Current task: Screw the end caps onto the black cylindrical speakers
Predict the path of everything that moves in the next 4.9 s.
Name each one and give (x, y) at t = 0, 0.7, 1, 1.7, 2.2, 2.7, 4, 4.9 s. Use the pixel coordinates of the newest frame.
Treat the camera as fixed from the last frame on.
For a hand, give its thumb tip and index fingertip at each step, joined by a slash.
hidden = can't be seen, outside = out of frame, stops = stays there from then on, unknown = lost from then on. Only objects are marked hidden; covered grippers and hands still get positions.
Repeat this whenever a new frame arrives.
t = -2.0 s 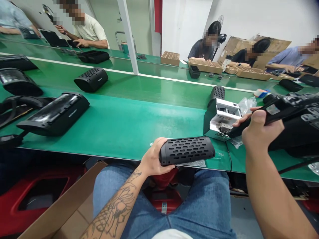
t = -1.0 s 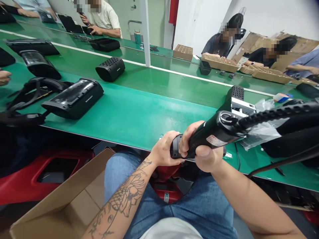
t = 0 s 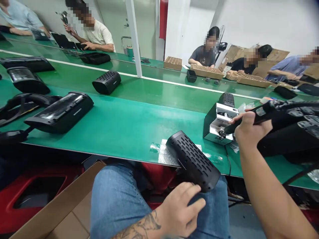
black electric screwdriver: (252, 118) (279, 143) (248, 139) (237, 138) (263, 116) (275, 124) (211, 139) (253, 119)
black perforated cylindrical speaker: (193, 160) (178, 148) (178, 148) (178, 148) (178, 149) (183, 150) (179, 151) (184, 150)
left hand: (192, 215)/(204, 200) (192, 160)/(188, 137) (193, 162)/(188, 137) (192, 160)/(187, 137) (193, 160)/(187, 137) (189, 141)/(183, 135) (183, 139)/(178, 142) (183, 139)/(178, 144)
right hand: (250, 110)/(244, 113) (300, 147)/(253, 128) (253, 145)/(228, 132) (232, 147)/(217, 138) (263, 108)/(251, 113) (275, 115)/(255, 117) (198, 148)/(193, 142) (248, 112)/(245, 117)

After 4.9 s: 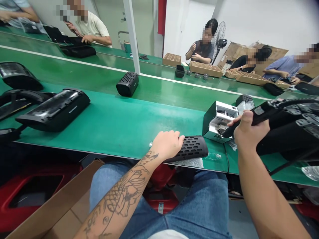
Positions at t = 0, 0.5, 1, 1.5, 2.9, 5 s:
black electric screwdriver: (254, 118) (252, 118) (256, 120) (229, 154) (186, 141) (229, 156)
black perforated cylindrical speaker: (183, 148) (183, 148) (183, 148) (178, 150) (171, 152) (191, 90)
black perforated cylindrical speaker: (128, 84) (128, 84) (128, 84) (128, 84) (128, 84) (155, 86)
left hand: (182, 137)/(177, 142) (182, 137)/(177, 141) (180, 135)/(180, 138) (176, 131)/(176, 131) (165, 124)/(165, 125) (154, 95)/(139, 89)
right hand: (249, 110)/(245, 115) (249, 111)/(249, 116) (253, 112)/(253, 117) (257, 178)/(209, 140) (183, 156)/(169, 140) (241, 154)/(226, 152)

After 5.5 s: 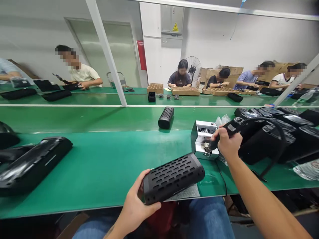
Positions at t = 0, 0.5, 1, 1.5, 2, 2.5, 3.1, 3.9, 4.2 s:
black electric screwdriver: (227, 131) (248, 146) (232, 172) (229, 171) (226, 170) (232, 135) (244, 149) (194, 171) (193, 172)
black perforated cylindrical speaker: (173, 178) (172, 188) (169, 194) (169, 192) (168, 191) (171, 189) (167, 190) (147, 204) (146, 204)
left hand: (156, 200)/(148, 170) (156, 203)/(151, 172) (157, 205)/(152, 173) (158, 205)/(152, 174) (159, 205)/(152, 175) (159, 201)/(154, 172) (161, 202)/(155, 173) stops
right hand: (221, 126)/(221, 129) (239, 144)/(232, 140) (227, 178)/(215, 165) (223, 179)/(213, 168) (218, 181)/(211, 172) (227, 127)/(227, 131) (232, 144)/(223, 140) (183, 178)/(184, 169) (181, 186)/(181, 176)

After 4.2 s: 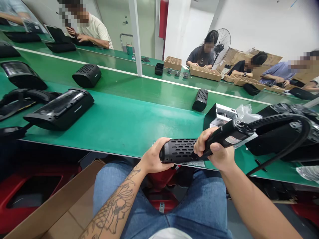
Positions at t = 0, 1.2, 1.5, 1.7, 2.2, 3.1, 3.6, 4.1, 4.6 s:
black electric screwdriver: (223, 138) (267, 127) (215, 137) (197, 135) (193, 135) (259, 117) (251, 119) (276, 147) (252, 140)
black perforated cylindrical speaker: (183, 150) (187, 150) (182, 150) (181, 150) (180, 150) (180, 154) (186, 157) (181, 148) (181, 147)
left hand: (172, 163)/(171, 140) (171, 163)/(170, 139) (172, 164)/(170, 139) (173, 165)/(170, 139) (174, 166)/(171, 140) (179, 179)/(168, 161) (196, 178)/(206, 160) (197, 160)/(191, 137) (198, 161)/(191, 137)
right hand: (212, 145)/(205, 142) (263, 117)/(253, 117) (202, 144)/(194, 134) (184, 138)/(182, 132) (177, 143)/(179, 139) (246, 109)/(237, 111) (243, 112)/(242, 116) (273, 152)/(252, 139) (239, 143)/(232, 139)

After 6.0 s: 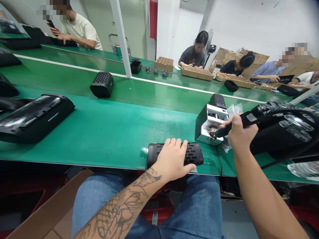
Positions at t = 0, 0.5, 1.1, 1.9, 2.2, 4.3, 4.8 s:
black electric screwdriver: (239, 122) (245, 156) (209, 148) (242, 127) (239, 121) (166, 148) (180, 160)
black perforated cylindrical speaker: (175, 155) (174, 156) (171, 157) (177, 157) (178, 157) hidden (162, 163)
left hand: (194, 163)/(186, 143) (174, 141)/(166, 150) stops
right hand: (232, 115)/(232, 119) (235, 159)/(219, 145) (190, 155)/(192, 148) (225, 121)/(222, 121) (231, 111)/(232, 117) (137, 170)/(150, 162) (166, 188)/(162, 161)

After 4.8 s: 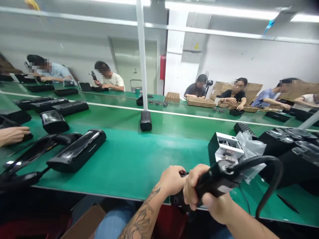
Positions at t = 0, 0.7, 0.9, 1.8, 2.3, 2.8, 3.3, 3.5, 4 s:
black electric screwdriver: (212, 184) (229, 161) (199, 164) (197, 156) (197, 161) (261, 147) (262, 153) (281, 171) (262, 177)
black perforated cylindrical speaker: (187, 193) (181, 174) (171, 143) (191, 122) stops
black perforated cylindrical speaker: (146, 121) (146, 121) (146, 121) (159, 116) (162, 118) (202, 177) (208, 184) stops
left hand: (189, 179)/(187, 180) (164, 192)/(162, 167) (160, 157)/(151, 145) (165, 126)/(154, 120) (159, 129)/(148, 124) (171, 201)/(168, 170) (176, 202)/(175, 167) (180, 202)/(176, 171) (180, 201)/(177, 172)
right hand: (207, 205)/(196, 186) (237, 156)/(224, 162) (200, 154)/(191, 163) (198, 150)/(195, 154) (198, 155)/(191, 159) (251, 137)/(251, 140) (253, 145)/(253, 147) (270, 167)/(259, 162) (253, 177)/(246, 172)

